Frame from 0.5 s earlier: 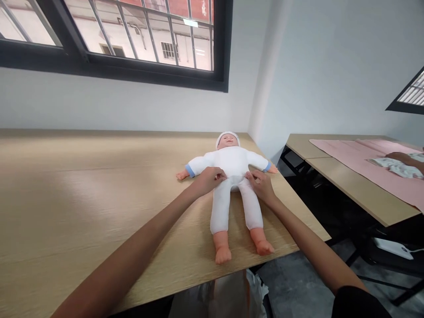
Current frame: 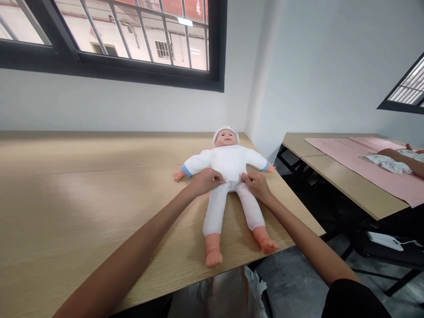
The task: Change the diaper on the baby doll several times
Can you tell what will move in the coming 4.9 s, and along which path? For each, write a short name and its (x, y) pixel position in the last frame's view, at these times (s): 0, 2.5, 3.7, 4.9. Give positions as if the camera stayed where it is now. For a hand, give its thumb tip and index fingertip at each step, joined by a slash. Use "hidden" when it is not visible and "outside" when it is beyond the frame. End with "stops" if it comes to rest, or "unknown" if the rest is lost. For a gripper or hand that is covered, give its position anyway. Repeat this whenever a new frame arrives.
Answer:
white disposable diaper: (225, 293) hidden (282, 250) hidden
left hand: (222, 183)/(224, 186) (235, 178)/(233, 184) (218, 214)/(244, 209) unknown

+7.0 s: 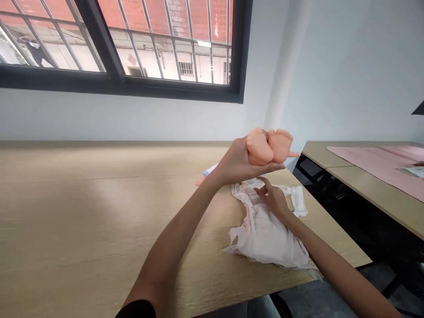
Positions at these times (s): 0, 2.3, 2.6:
baby doll in white onesie: (255, 164) hidden (269, 180)
white disposable diaper: (268, 225) hidden (288, 231)

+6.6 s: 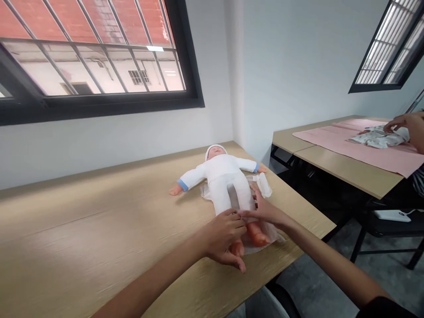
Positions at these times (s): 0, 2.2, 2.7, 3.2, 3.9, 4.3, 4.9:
white disposable diaper: hidden (226, 171) (229, 174) (230, 176) stops
left hand: (249, 280)/(244, 240) (221, 178)/(218, 177) (220, 171)/(216, 174) (210, 171)/(205, 174) (239, 179)/(232, 165) (230, 174)/(223, 162) (224, 174)/(216, 162)

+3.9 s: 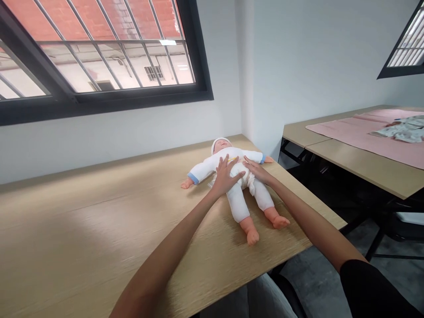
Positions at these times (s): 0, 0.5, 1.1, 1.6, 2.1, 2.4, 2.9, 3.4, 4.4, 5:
white disposable diaper: (238, 171) (238, 172) (238, 171) (237, 170) (232, 174) (228, 173) stops
left hand: (244, 172)/(238, 158) (236, 166)/(229, 154) (230, 166)/(222, 155) (230, 166)/(222, 154) (261, 173)/(261, 176) (261, 178)/(253, 178) (250, 165)/(249, 167) (252, 166)/(254, 166) (258, 165)/(256, 166) (257, 165)/(255, 168)

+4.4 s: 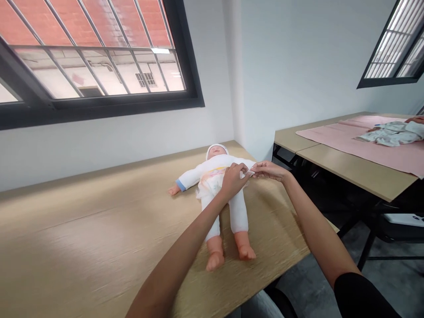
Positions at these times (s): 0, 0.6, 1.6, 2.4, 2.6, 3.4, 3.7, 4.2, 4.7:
left hand: (250, 174)/(248, 175) (249, 174)/(247, 176) (242, 168)/(242, 166) (248, 173)/(247, 170) (247, 173)/(246, 170) (247, 172)/(246, 169) (247, 171)/(246, 169) (246, 172)/(246, 168) (244, 171)/(243, 169)
right hand: (253, 171)/(252, 173) (252, 169)/(251, 171) (249, 170)/(250, 166) (250, 168)/(251, 164) (250, 168)/(251, 164) (250, 168)/(248, 164) stops

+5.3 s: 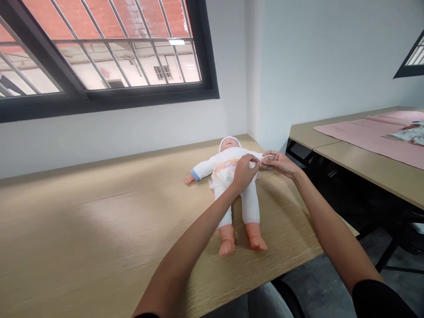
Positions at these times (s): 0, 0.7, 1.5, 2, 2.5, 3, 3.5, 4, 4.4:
left hand: (259, 162)/(259, 164) (256, 162)/(256, 164) (253, 162)/(255, 163) (258, 162)/(259, 163) (259, 162)/(259, 164) (260, 163)/(259, 166) (258, 162)/(258, 165) (254, 161)/(254, 163) (251, 159)/(252, 164)

